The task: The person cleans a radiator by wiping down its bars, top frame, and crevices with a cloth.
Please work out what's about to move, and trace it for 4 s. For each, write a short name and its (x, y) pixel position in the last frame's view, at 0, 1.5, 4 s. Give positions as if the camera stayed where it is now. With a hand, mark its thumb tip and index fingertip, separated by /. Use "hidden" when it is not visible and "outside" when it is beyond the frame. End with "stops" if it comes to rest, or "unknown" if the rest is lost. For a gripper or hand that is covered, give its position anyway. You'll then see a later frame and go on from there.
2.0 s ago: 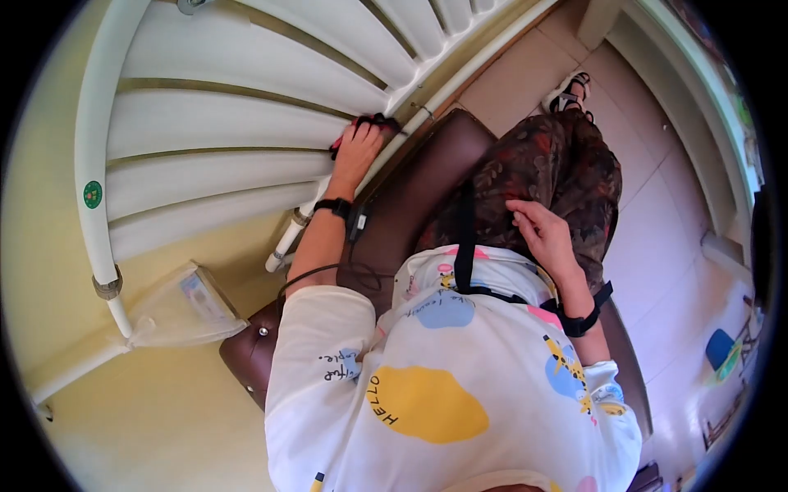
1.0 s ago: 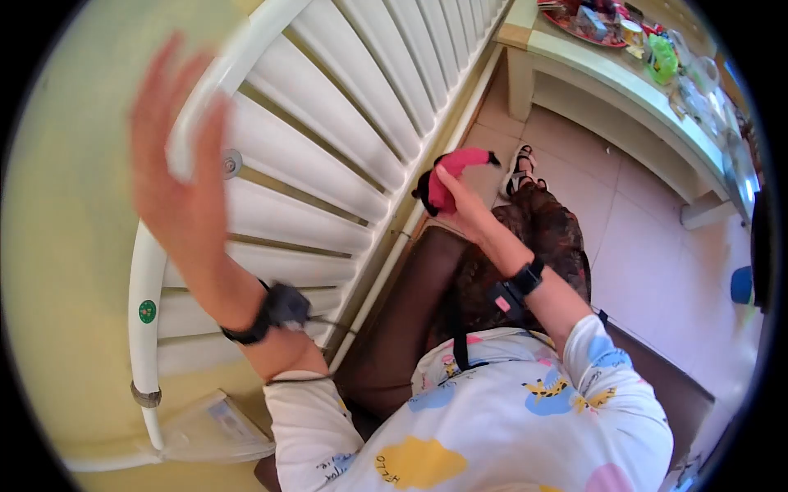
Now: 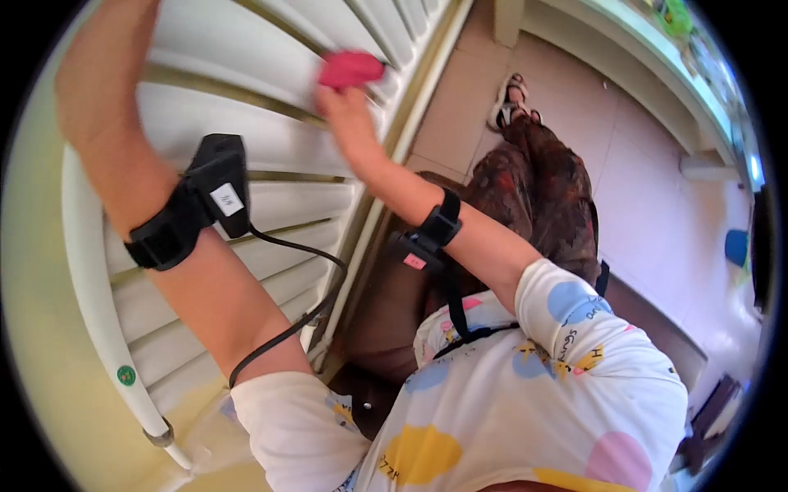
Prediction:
pink cleaning cloth with black trim: (350, 70) (381, 146) (435, 90)
left hand: outside/(113, 10) outside outside
right hand: (321, 94)/(324, 90) (384, 152)/(387, 137) (432, 91)/(429, 94)

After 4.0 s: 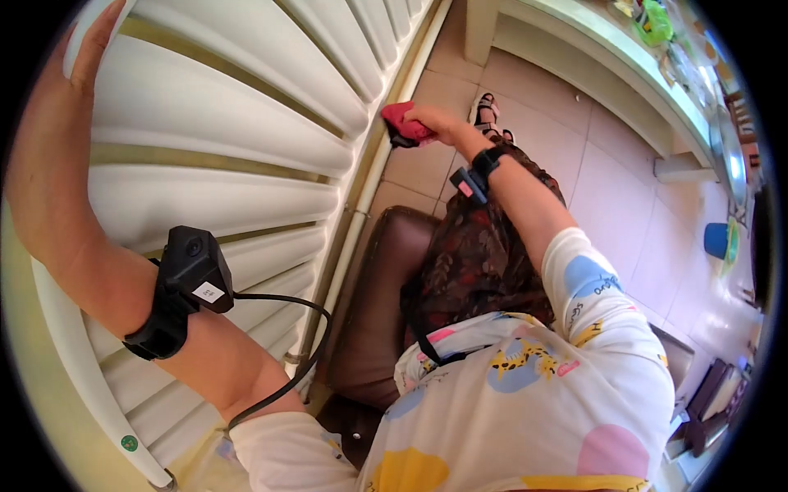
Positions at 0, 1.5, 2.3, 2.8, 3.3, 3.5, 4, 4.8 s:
pink cleaning cloth with black trim: (404, 123) (347, 11) outside (384, 79) (385, 36) (385, 16) (428, 96) (466, 31)
right hand: (400, 124)/(398, 127) (333, 43)/(337, 16) outside (371, 67)/(372, 69) unknown

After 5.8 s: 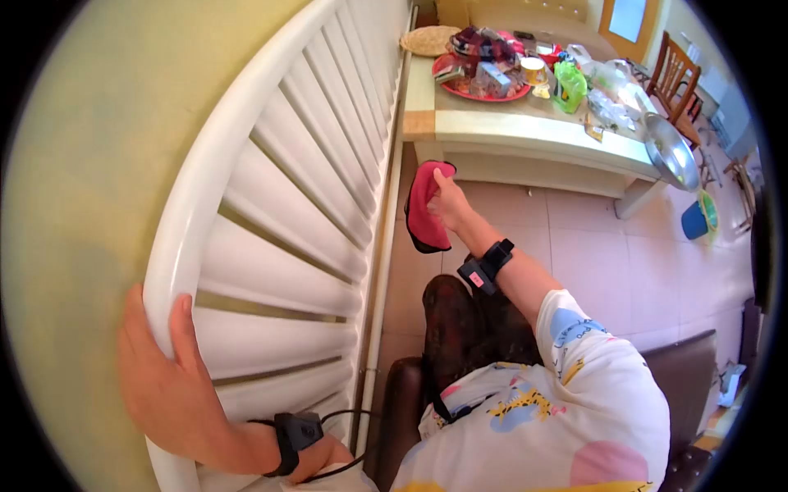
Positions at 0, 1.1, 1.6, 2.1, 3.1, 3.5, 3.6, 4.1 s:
pink cleaning cloth with black trim: (426, 207) (384, 119) (386, 123) (387, 127) (388, 153) (362, 118) (344, 62) (371, 157)
left hand: (172, 305)/(135, 296) (185, 273)/(138, 278) unknown
right hand: (434, 169)/(428, 174) (379, 104)/(380, 102) unknown

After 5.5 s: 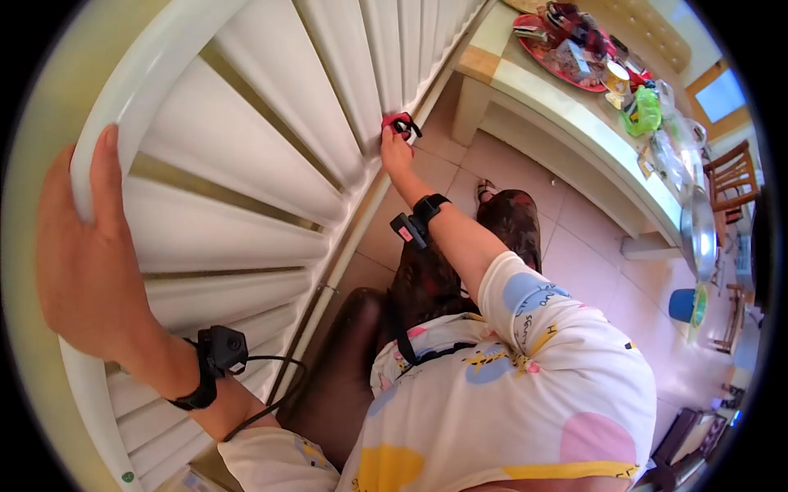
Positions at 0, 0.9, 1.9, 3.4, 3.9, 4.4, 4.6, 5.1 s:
pink cleaning cloth with black trim: (399, 125) (378, 139) (333, 133) (340, 25) (366, 180) (346, 236) (356, 238) (377, 254)
left hand: (107, 133)/(69, 151) (124, 128)/(77, 143) (106, 125)/(67, 142) (96, 153)/(61, 157) (103, 139)/(65, 152) (338, 281)/(287, 250) (354, 275)/(314, 238) (334, 257)/(338, 260)
right hand: (384, 126)/(389, 134) (357, 148)/(362, 133) (304, 149)/(319, 109) (280, 94)/(293, 15) (354, 188)/(362, 165) (383, 174)/(346, 189) (390, 186)/(351, 202) (401, 232)/(388, 231)

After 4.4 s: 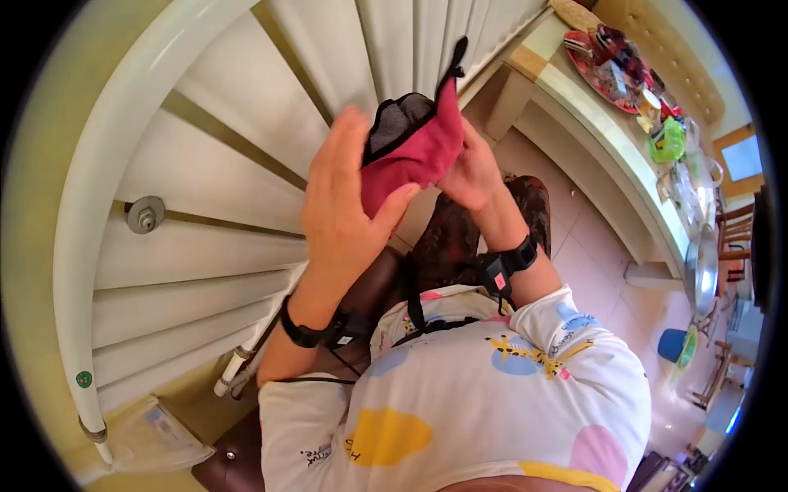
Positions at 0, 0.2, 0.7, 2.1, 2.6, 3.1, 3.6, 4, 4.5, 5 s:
pink cleaning cloth with black trim: (412, 148) (411, 163) (418, 196) (374, 112) (365, 177) (219, 111) (365, 193) (306, 188) (358, 66) (393, 152)
left hand: (402, 179)/(374, 123) (401, 198)/(368, 157) (375, 190)/(376, 196) (154, 74)/(124, 65) (152, 73)/(108, 77) (182, 48)/(114, 85) (191, 41)/(126, 73) (158, 63)/(111, 68) (170, 46)/(126, 44) (157, 52)/(103, 59)
right hand: (448, 111)/(412, 116) (450, 125)/(416, 126) (445, 178)/(431, 177) (350, 141)/(354, 117) (357, 171)/(365, 164) (256, 109)/(245, 71) (362, 206)/(368, 180) (298, 202)/(317, 158) (309, 108)/(317, 81) (378, 148)/(380, 150)

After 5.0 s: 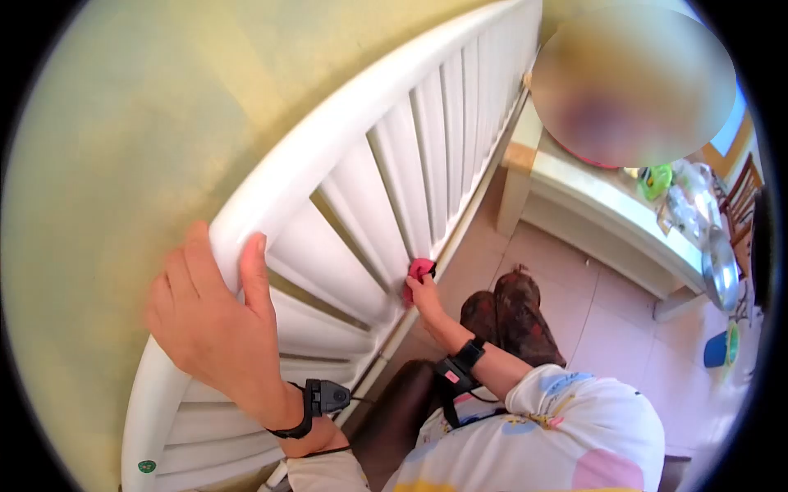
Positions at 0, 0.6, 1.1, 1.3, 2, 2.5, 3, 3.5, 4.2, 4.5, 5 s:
pink cleaning cloth with black trim: (419, 276) (236, 184) (424, 25) (448, 15) (454, 11) (458, 9) (310, 101) (423, 131) (484, 47) (482, 153) (475, 169)
left hand: (251, 233)/(201, 225) (250, 260)/(196, 241) (274, 231)/(200, 218) (285, 218)/(206, 214) unknown
right hand: (406, 275)/(408, 275) (240, 277)/(214, 207) (435, 25)/(439, 24) (460, 11)/(458, 12) unknown

